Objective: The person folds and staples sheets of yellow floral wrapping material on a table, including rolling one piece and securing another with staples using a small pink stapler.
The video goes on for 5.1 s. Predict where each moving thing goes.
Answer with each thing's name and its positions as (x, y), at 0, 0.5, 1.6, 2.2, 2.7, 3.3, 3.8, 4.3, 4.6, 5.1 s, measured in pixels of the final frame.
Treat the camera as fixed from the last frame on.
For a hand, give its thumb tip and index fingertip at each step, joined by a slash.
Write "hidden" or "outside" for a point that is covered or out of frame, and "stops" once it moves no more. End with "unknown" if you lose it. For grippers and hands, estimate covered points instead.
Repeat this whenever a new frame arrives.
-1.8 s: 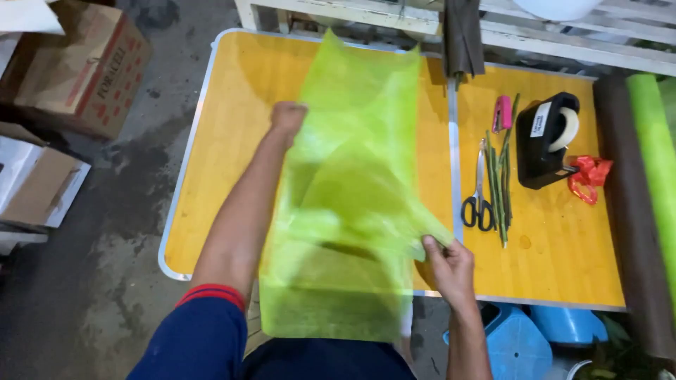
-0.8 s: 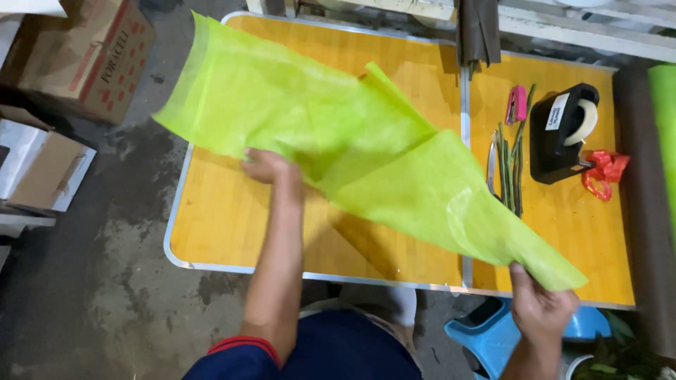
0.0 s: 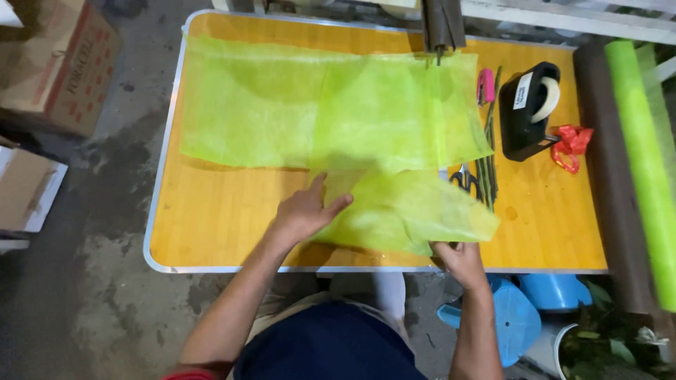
lime-green wrapping sheet: (396, 209) (345, 220) (328, 197) (325, 180) (324, 180) (320, 184) (322, 185) (323, 186) (323, 185) (315, 185)
left hand: (352, 196)/(326, 176) (296, 262)/(298, 223) (277, 197)/(278, 187) (269, 203)/(272, 191) (268, 208)/(273, 195) (342, 214)/(329, 186) (342, 219)/(328, 187) (347, 227)/(329, 190) (348, 228)/(328, 190) (349, 233)/(330, 193)
right hand: (434, 240)/(437, 222) (415, 244)/(419, 257) (378, 186)/(394, 161) (378, 172)/(389, 159) (374, 167)/(381, 164) (368, 166)/(375, 162) (374, 122)/(381, 105) (373, 120)/(377, 103) (371, 116)/(373, 102) (339, 139)/(348, 119)

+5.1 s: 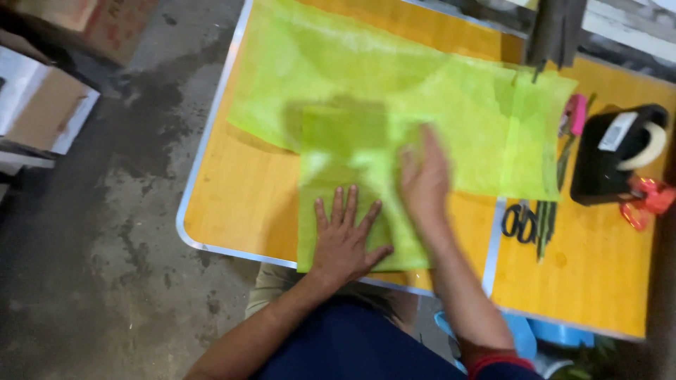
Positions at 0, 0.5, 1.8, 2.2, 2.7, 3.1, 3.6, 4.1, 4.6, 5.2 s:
lime-green wrapping sheet: (365, 190) (371, 197) (371, 180) (371, 187) (368, 190) (350, 211) (352, 207) (365, 199) (368, 194) (368, 188)
left hand: (392, 251)/(379, 203) (385, 245)/(377, 202) (369, 218)/(367, 183) (354, 258)/(345, 191) (347, 233)/(339, 193) (329, 205)/(327, 206) (255, 166)/(305, 173) (300, 179)/(292, 176) (295, 171)/(289, 157) (297, 165)/(295, 168)
right hand: (407, 150)/(421, 128) (392, 223)/(400, 196) (372, 212)/(369, 187) (425, 215)/(425, 191) (344, 281)/(349, 262) (394, 293)/(387, 287) (430, 258)/(433, 251) (441, 244)/(442, 240) (447, 219)/(445, 219) (446, 208)/(446, 211)

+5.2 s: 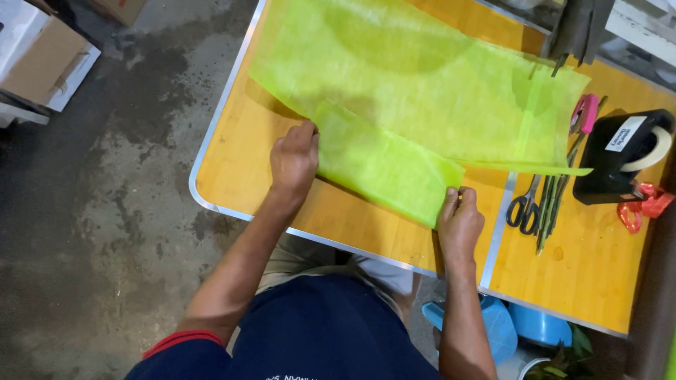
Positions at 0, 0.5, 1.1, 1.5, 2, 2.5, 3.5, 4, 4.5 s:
long lime-green wrapping sheet: (417, 84) (417, 84) (417, 84) (417, 84) (417, 84) (417, 84) (418, 84) (421, 92) (423, 101)
left hand: (314, 135)/(313, 137) (329, 134)/(318, 132) (347, 148)/(317, 123) (349, 150)/(319, 123) (391, 170)/(378, 136) (381, 183)/(380, 136) (388, 181)/(380, 139) (392, 180)/(386, 136) (320, 159)/(279, 121)
right hand: (457, 192)/(456, 195) (455, 189)/(457, 193) (455, 187)/(456, 192) (454, 186)/(455, 192) (452, 186)/(455, 191) (387, 169)/(391, 150) (463, 150)/(469, 143) (479, 173)/(479, 160) (431, 162)/(431, 145)

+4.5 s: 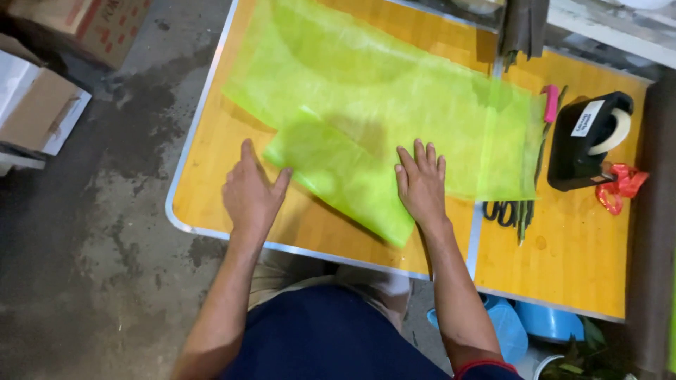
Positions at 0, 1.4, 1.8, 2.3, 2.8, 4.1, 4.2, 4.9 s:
lime-green wrapping sheet: (343, 176) (331, 145) (341, 139) (346, 159) (347, 162) (351, 172) stops
long lime-green wrapping sheet: (386, 109) (384, 107) (383, 132) stops
left hand: (289, 173)/(246, 141) (306, 118)/(303, 116) (316, 104)/(314, 104) (322, 121)/(303, 104) (347, 156)/(350, 137) (342, 137)/(335, 109) (364, 159)/(362, 135) (363, 147)/(371, 120)
right hand: (399, 166)/(399, 149) (371, 185)/(372, 165) (409, 195)/(406, 181) (312, 203)/(332, 171) (315, 195)/(330, 169) (336, 229)/(342, 200) (337, 228)/(342, 199) (331, 225)/(339, 196)

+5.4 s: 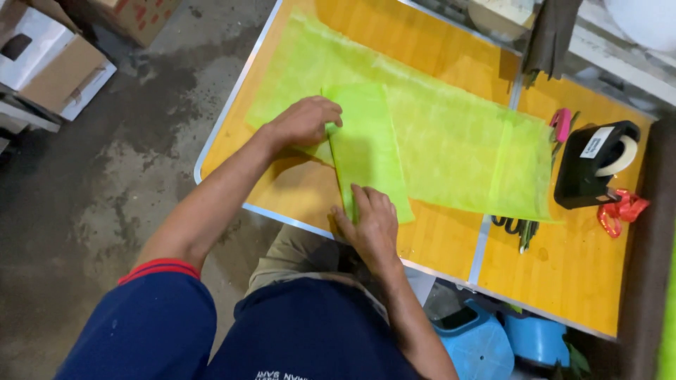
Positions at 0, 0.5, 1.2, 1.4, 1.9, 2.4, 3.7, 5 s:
left hand: (326, 128)/(339, 128) (333, 126)/(338, 126) (335, 113)/(339, 80) (339, 113)/(342, 89) (339, 113)/(339, 97) (340, 114)/(339, 89) (340, 102)/(333, 98) (333, 95)/(340, 98)
right hand: (336, 212)/(352, 186) (350, 201)/(351, 183) (377, 201)/(379, 200) (374, 202)/(378, 201) (377, 201)/(382, 200) (378, 202)/(380, 202) (381, 211)/(383, 215) (381, 213)/(386, 217)

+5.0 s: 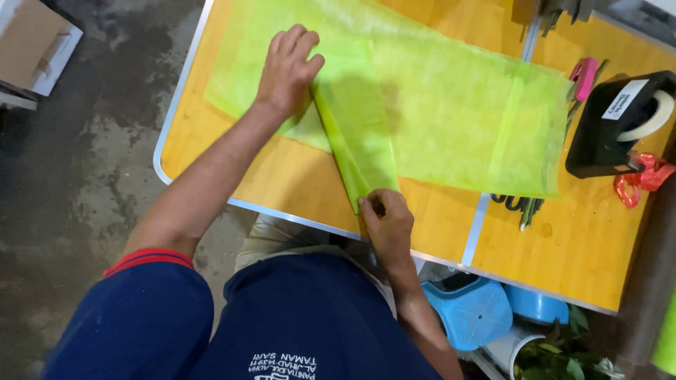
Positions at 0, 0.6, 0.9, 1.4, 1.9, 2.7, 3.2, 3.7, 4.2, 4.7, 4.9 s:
lime-green wrapping sheet: (355, 125) (358, 130) (368, 155) (377, 184) (383, 184) (384, 171) stops
left hand: (303, 60)/(311, 64) (305, 91)/(304, 96) (300, 134)/(298, 134) (309, 172)/(330, 153) (307, 175)/(318, 160) (322, 153)/(319, 140) (322, 146)/(320, 146) (372, 169)/(377, 145) stops
right hand: (363, 200)/(368, 204) (365, 204)/(370, 200) (383, 235)/(399, 215) (450, 228)/(438, 225) (454, 218)/(445, 214) (458, 197)/(471, 193) (456, 189)/(458, 192) (455, 192)/(457, 195) (416, 192)/(408, 178) (366, 182)/(381, 154) (390, 176)/(405, 153)

